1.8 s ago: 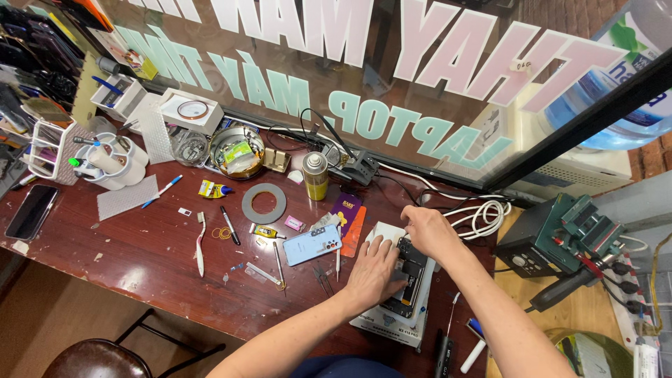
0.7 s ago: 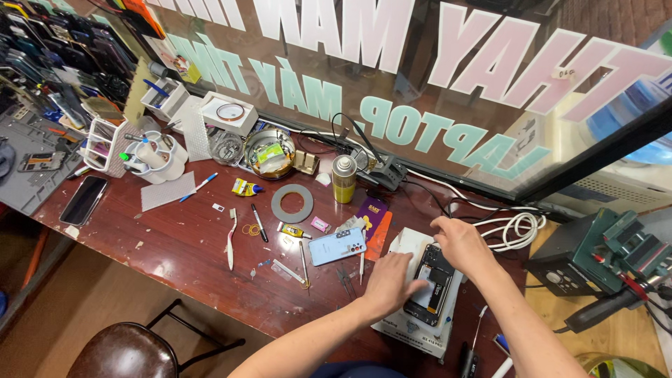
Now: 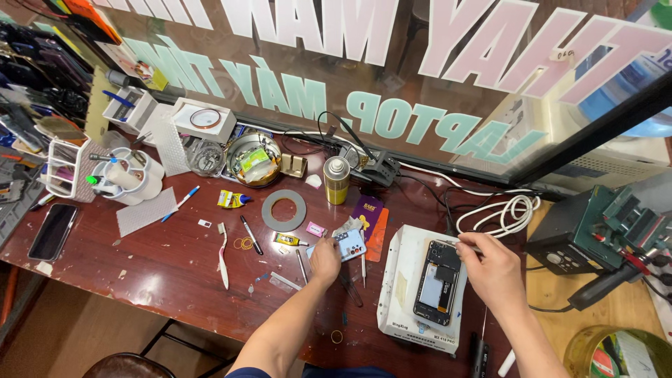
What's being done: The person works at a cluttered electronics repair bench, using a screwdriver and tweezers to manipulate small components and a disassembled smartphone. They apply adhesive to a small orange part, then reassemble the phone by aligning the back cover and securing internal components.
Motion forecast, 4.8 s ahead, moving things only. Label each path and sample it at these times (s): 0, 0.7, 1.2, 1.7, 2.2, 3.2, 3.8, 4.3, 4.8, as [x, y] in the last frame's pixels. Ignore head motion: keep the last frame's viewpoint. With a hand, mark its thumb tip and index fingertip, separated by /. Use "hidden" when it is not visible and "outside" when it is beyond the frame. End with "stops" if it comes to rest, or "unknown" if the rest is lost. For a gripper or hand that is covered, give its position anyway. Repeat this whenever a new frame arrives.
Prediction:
black phone motherboard cover with flap: [444, 257] [452, 260] [458, 264] [460, 265] [459, 256] [448, 254] [445, 256] stops
silver precision screwdriver with red cap: [458, 247] [487, 259] [490, 261] [492, 261] [486, 243] hidden hidden hidden hidden
left hand: [337, 245]/[335, 245] [425, 246]/[427, 237] [432, 244]/[435, 238] [435, 246]/[438, 239] [447, 242]/[449, 239] [426, 248]/[451, 225] [465, 289]/[440, 266] [461, 286]/[440, 252] [467, 289]/[444, 254]
right hand: [459, 245]/[462, 236] [485, 258]/[483, 244] [485, 258]/[483, 246] [489, 260]/[486, 245] [480, 244]/[475, 225] [452, 233]/[460, 227] [453, 237]/[458, 231] [444, 232]/[451, 228] [448, 235]/[448, 228]

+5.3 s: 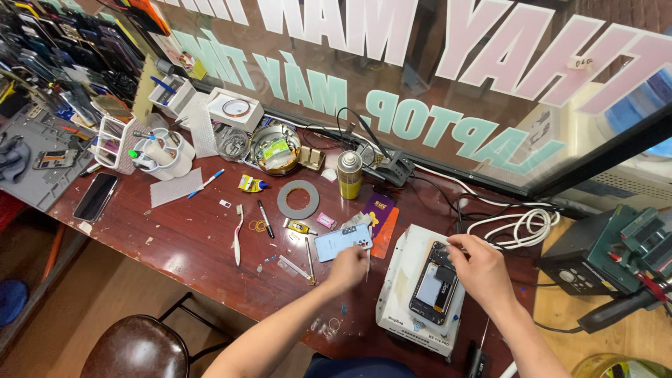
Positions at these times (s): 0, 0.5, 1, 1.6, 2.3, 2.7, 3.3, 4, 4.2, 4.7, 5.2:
black phone motherboard cover with flap: [442, 258] [442, 258] [442, 258] [442, 258] [442, 258] [442, 258] [451, 256] [454, 258] [456, 258] [452, 268] [446, 271]
silver precision screwdriver with red cap: [452, 248] [453, 258] [464, 259] [472, 264] [474, 262] [485, 263] [483, 262] [486, 262] [486, 258] hidden hidden
left hand: [367, 260]/[365, 259] [337, 236]/[338, 235] [338, 239]/[334, 237] [337, 237]/[338, 235] [342, 237]/[340, 235] [355, 237]/[351, 236] [427, 236]/[432, 232] [436, 244]/[441, 236] [440, 246]/[444, 241] [434, 268]/[458, 252] [429, 267]/[451, 246]
right hand: [449, 249]/[450, 240] [452, 253]/[451, 246] [461, 251]/[462, 245] [472, 260]/[473, 253] [472, 258]/[473, 252] [483, 258]/[483, 251] [480, 257]/[478, 250] [481, 257]/[481, 246] [484, 258]/[481, 242] [464, 259]/[461, 244] [454, 262]/[447, 250]

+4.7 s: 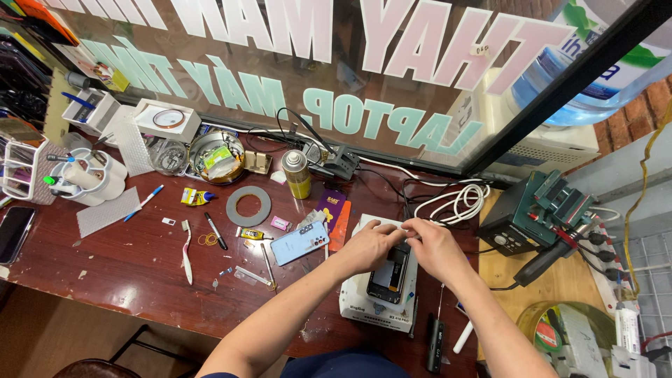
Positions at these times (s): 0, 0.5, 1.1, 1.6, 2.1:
black phone motherboard cover with flap: [400, 248] [396, 252] [396, 249] [388, 237] [388, 239]
left hand: [385, 252]/[404, 233] [381, 251]/[398, 229] [379, 250]/[398, 227] [382, 262]/[385, 251] [390, 283]/[387, 259]
right hand: [409, 237]/[404, 224] [401, 242]/[394, 232] [399, 237]/[399, 227] [392, 238]/[393, 229] [393, 239]/[398, 232]

